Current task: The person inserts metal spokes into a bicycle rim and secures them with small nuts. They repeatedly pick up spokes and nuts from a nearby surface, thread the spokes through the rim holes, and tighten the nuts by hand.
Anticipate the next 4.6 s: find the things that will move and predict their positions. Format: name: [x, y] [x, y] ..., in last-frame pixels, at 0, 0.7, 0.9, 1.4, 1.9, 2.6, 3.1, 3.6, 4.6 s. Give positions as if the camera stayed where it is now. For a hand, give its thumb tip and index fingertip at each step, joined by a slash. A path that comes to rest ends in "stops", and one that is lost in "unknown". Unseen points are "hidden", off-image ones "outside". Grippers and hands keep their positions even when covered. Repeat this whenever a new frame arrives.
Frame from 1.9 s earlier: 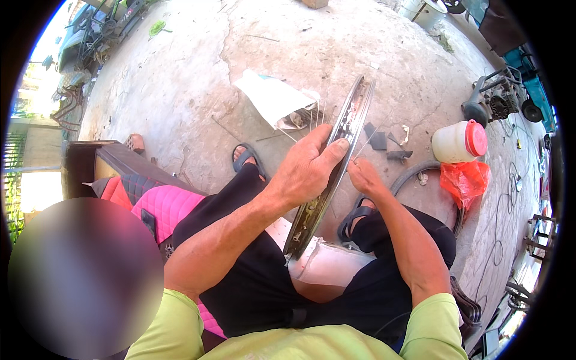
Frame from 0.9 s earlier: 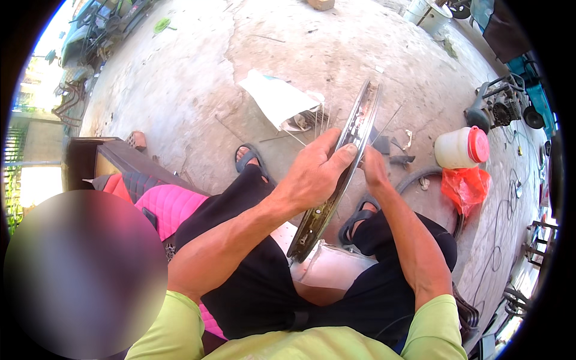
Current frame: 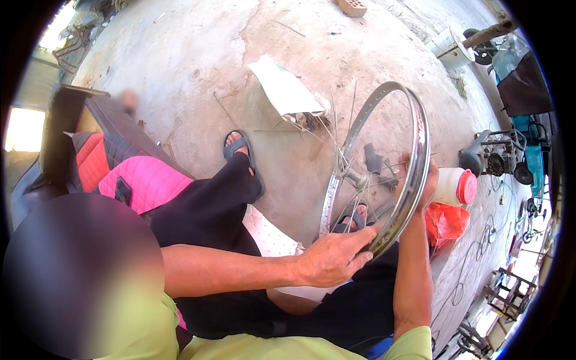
metal bicycle wheel rim with hub and spokes: [374, 173] [371, 176] [373, 178] [377, 178] [372, 179] [348, 181] stops
left hand: [367, 256]/[377, 228] [363, 266]/[375, 238] [363, 266]/[376, 239] [361, 263]/[373, 238] [374, 224]/[366, 207] [359, 165]/[354, 184] [360, 164]/[362, 180] [359, 158]/[360, 170] [120, 235]/[122, 233]
right hand: [428, 160]/[414, 157] [438, 164]/[425, 150] [433, 166]/[421, 149] [410, 157]/[405, 150] [406, 152]/[396, 151] [368, 157]/[362, 175] [355, 161]/[344, 174] [368, 158]/[357, 161] [400, 155]/[392, 143]

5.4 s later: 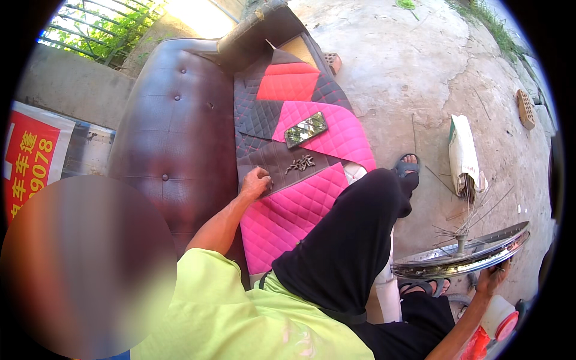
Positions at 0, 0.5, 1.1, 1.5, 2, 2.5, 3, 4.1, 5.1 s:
metal bicycle wheel rim with hub and spokes: [462, 255] [461, 255] [467, 253] [467, 254] [472, 251] [477, 250] [478, 251] [481, 249] [482, 247]
small metal spoke nut: hidden [265, 166] [279, 162] [291, 158] [316, 151] [523, 178] [529, 215] [510, 237] [509, 231]
left hand: [268, 178]/[267, 175] [266, 168]/[264, 166] [284, 170]/[281, 168] [278, 171]/[277, 167] [312, 147]/[317, 144] [518, 177]/[522, 182] [524, 217]/[524, 212] [509, 232]/[509, 231] [506, 229]/[507, 226]
right hand: [505, 259]/[505, 250] [505, 257]/[506, 248] [502, 252]/[504, 245] [499, 247]/[503, 240] [497, 246]/[501, 238] [495, 244]/[498, 237] [495, 249]/[499, 241] [493, 246]/[496, 237] [503, 241]/[500, 234]

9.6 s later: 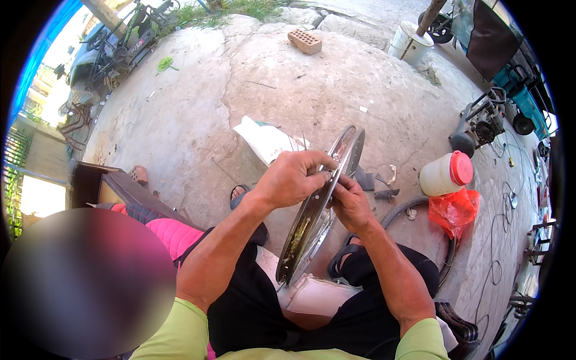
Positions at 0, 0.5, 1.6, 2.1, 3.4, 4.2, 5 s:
left hand: [326, 174]/[329, 169] [322, 174]/[326, 168] [321, 173]/[325, 168] [324, 172]/[320, 160] [326, 169]/[321, 169] [328, 169]/[324, 184] [338, 179]/[333, 192]
right hand: [331, 181]/[320, 175] [330, 181]/[320, 176] [330, 180]/[320, 176] [329, 182]/[320, 177] [318, 228]/[313, 221] [311, 218]/[305, 215] [314, 218]/[310, 217]

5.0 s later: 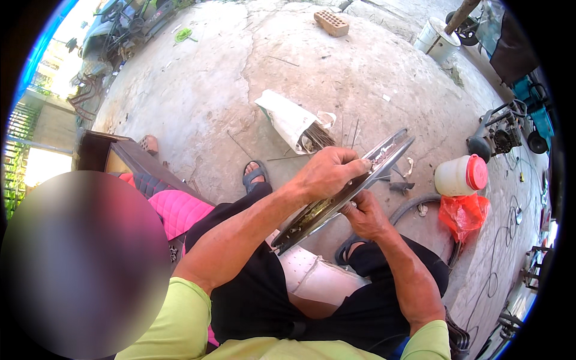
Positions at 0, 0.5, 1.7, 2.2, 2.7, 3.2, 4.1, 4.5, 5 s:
small metal spoke nut: hidden hidden [325, 149] [330, 167] [340, 192] hidden hidden hidden hidden
left hand: [366, 163]/[359, 177] [364, 160]/[357, 174] [320, 151]/[325, 156] [322, 166]/[330, 166] [330, 195]/[342, 186] [332, 198]/[344, 188] [335, 191]/[343, 182] [335, 191]/[345, 182] [331, 190]/[341, 184]
right hand: [335, 202]/[331, 201] [335, 205]/[329, 200] [345, 202]/[334, 196] [343, 200]/[333, 195] [344, 200]/[333, 194] [343, 201]/[333, 194] [339, 194]/[334, 187] [341, 194]/[336, 183] [338, 196]/[333, 187]

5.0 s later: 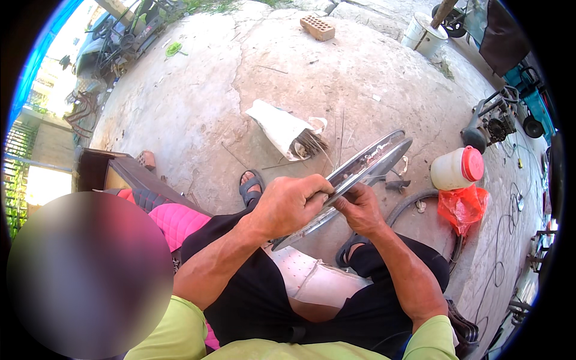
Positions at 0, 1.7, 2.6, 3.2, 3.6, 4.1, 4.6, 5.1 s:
small metal spoke nut: hidden [336, 196] [332, 180] stops
left hand: [321, 195]/[330, 188] [327, 198]/[337, 191] [326, 186]/[332, 174] stops

